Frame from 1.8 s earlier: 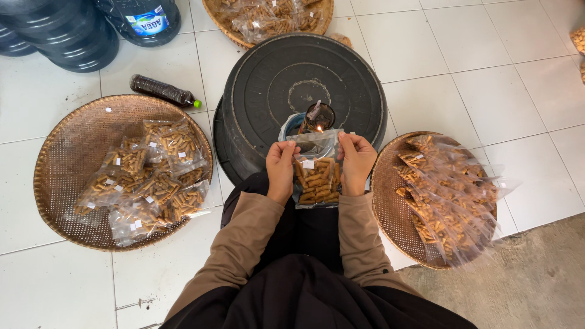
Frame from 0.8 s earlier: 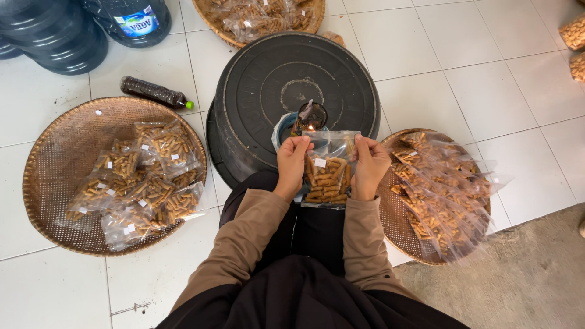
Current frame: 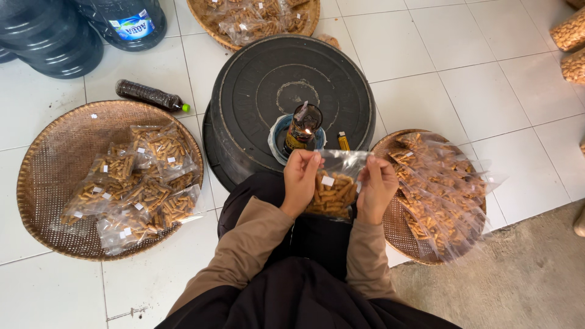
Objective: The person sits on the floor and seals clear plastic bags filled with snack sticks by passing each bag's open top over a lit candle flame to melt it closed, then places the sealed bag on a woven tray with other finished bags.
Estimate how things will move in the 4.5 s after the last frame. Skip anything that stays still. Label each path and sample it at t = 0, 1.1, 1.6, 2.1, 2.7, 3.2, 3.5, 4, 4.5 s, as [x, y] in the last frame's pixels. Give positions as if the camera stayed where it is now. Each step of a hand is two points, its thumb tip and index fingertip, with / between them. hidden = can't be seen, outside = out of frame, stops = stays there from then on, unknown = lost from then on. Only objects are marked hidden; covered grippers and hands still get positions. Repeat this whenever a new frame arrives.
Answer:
clear plastic bag of snack sticks: [335, 189] [308, 200] [217, 187] [118, 224] [161, 236] [180, 244] stops
clear plastic bag of snack sticks: hidden hidden hidden hidden hidden [403, 164] [403, 197] [304, 212] [305, 211]
left hand: [316, 157]/[317, 158] [287, 181]/[287, 181] [168, 185]/[167, 190] [126, 214]/[121, 215] [179, 194]/[181, 191] [228, 169]/[201, 167] [272, 200]/[251, 181] [316, 229]/[301, 193] [282, 213]/[296, 188]
right hand: [373, 159]/[371, 161] [315, 194]/[325, 165] [389, 181]/[383, 187] [413, 236]/[411, 241] [412, 154]/[431, 151] [416, 155]/[416, 159] [412, 198]/[410, 197] [323, 241]/[324, 226] [338, 201]/[312, 174]

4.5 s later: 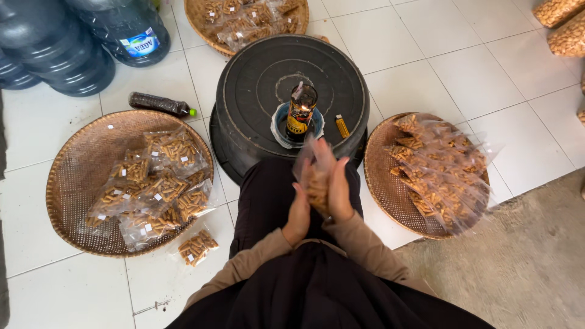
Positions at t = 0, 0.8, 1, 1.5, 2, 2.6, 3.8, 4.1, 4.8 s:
clear plastic bag of snack sticks: [316, 178] [311, 177] [306, 201] [304, 202] [298, 196] [304, 189] [309, 205] stops
left hand: [295, 182]/[306, 161] [312, 191]/[288, 166] [310, 196]/[291, 172] [289, 185]/[283, 192] [278, 176]/[274, 171] [296, 181]/[294, 166] [299, 177]/[297, 176] [301, 173]/[300, 173] [304, 194]/[304, 193]
right hand: [347, 161]/[320, 143] [328, 161]/[287, 157] [312, 164]/[278, 176] [318, 173]/[311, 173] [325, 169]/[322, 166] [327, 175]/[325, 166] [310, 176]/[308, 173] [306, 173]/[308, 173] [313, 194]/[313, 192]

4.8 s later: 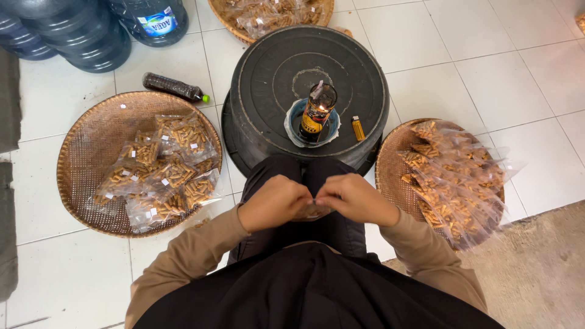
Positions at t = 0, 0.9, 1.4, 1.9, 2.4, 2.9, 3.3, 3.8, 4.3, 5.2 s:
clear plastic bag of snack sticks: [313, 210] [310, 215] [311, 213] [315, 209] [317, 197] [324, 172] [318, 162] [319, 158] [320, 157] [321, 151]
left hand: [310, 203]/[310, 201] [305, 191]/[305, 190] [301, 191]/[299, 189] [290, 197]/[291, 178] [317, 181]/[316, 182] [314, 146]/[318, 146] [306, 132]/[308, 134] [304, 127]/[308, 130] [306, 126]/[309, 129] [307, 120]/[308, 120]
right hand: [319, 203]/[319, 201] [311, 192]/[313, 191] [311, 190]/[313, 190] [312, 193]/[313, 191] [330, 176]/[334, 175] [336, 137]/[331, 138] [327, 122]/[325, 125] [327, 118]/[326, 121] [328, 116]/[327, 119] [331, 110]/[330, 113]

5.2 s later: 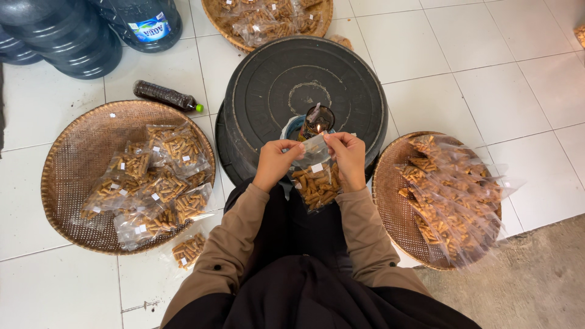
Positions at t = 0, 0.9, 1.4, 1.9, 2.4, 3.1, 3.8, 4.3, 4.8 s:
right hand: [327, 135]/[326, 138] [333, 133]/[333, 136] [337, 132]/[336, 135] [338, 132]/[337, 136] [338, 132]/[337, 136] [342, 133]/[341, 135] [347, 134]/[346, 137] stops

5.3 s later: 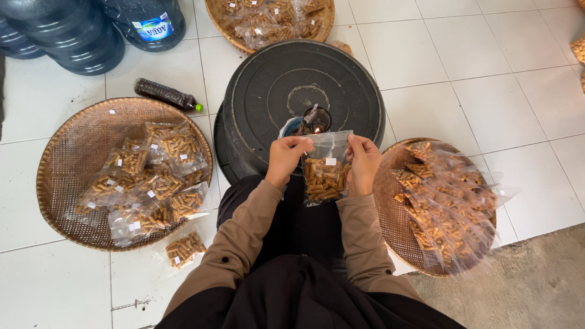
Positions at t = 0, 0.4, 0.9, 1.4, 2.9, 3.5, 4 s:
left hand: [310, 140]/[311, 144] [311, 139]/[312, 143] [313, 139]/[315, 140] [316, 140]/[317, 141] [320, 137]/[322, 139] stops
right hand: [352, 137]/[351, 138] [354, 137]/[353, 138] [358, 138]/[356, 140] [361, 139]/[359, 141] [368, 142]/[366, 144] stops

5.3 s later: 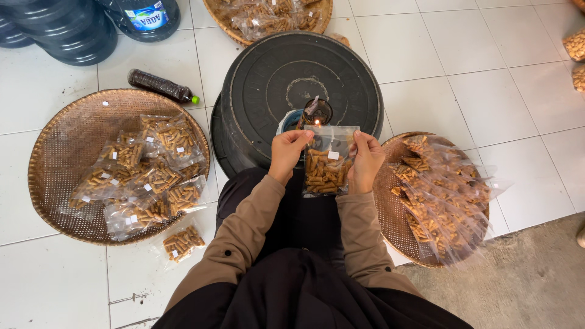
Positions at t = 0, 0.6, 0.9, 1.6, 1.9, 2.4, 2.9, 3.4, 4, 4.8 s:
clear plastic bag of snack sticks: [327, 164] [324, 164] [322, 164] [321, 163] [319, 163] [319, 164] [316, 164] stops
left hand: [310, 132]/[312, 134] [305, 133]/[307, 134] [302, 134]/[304, 134] [298, 133]/[302, 134] [298, 134]/[301, 135] [297, 134]/[300, 136] [294, 135]/[297, 136] [289, 137]/[293, 137] [285, 139]/[289, 140] [290, 137]/[293, 139]
right hand: [359, 132]/[357, 134] [353, 132]/[351, 134] [351, 131]/[349, 133] [348, 129]/[346, 130] [347, 129]/[345, 131] [346, 128]/[344, 130] [342, 128]/[340, 130] [337, 128]/[335, 131] stops

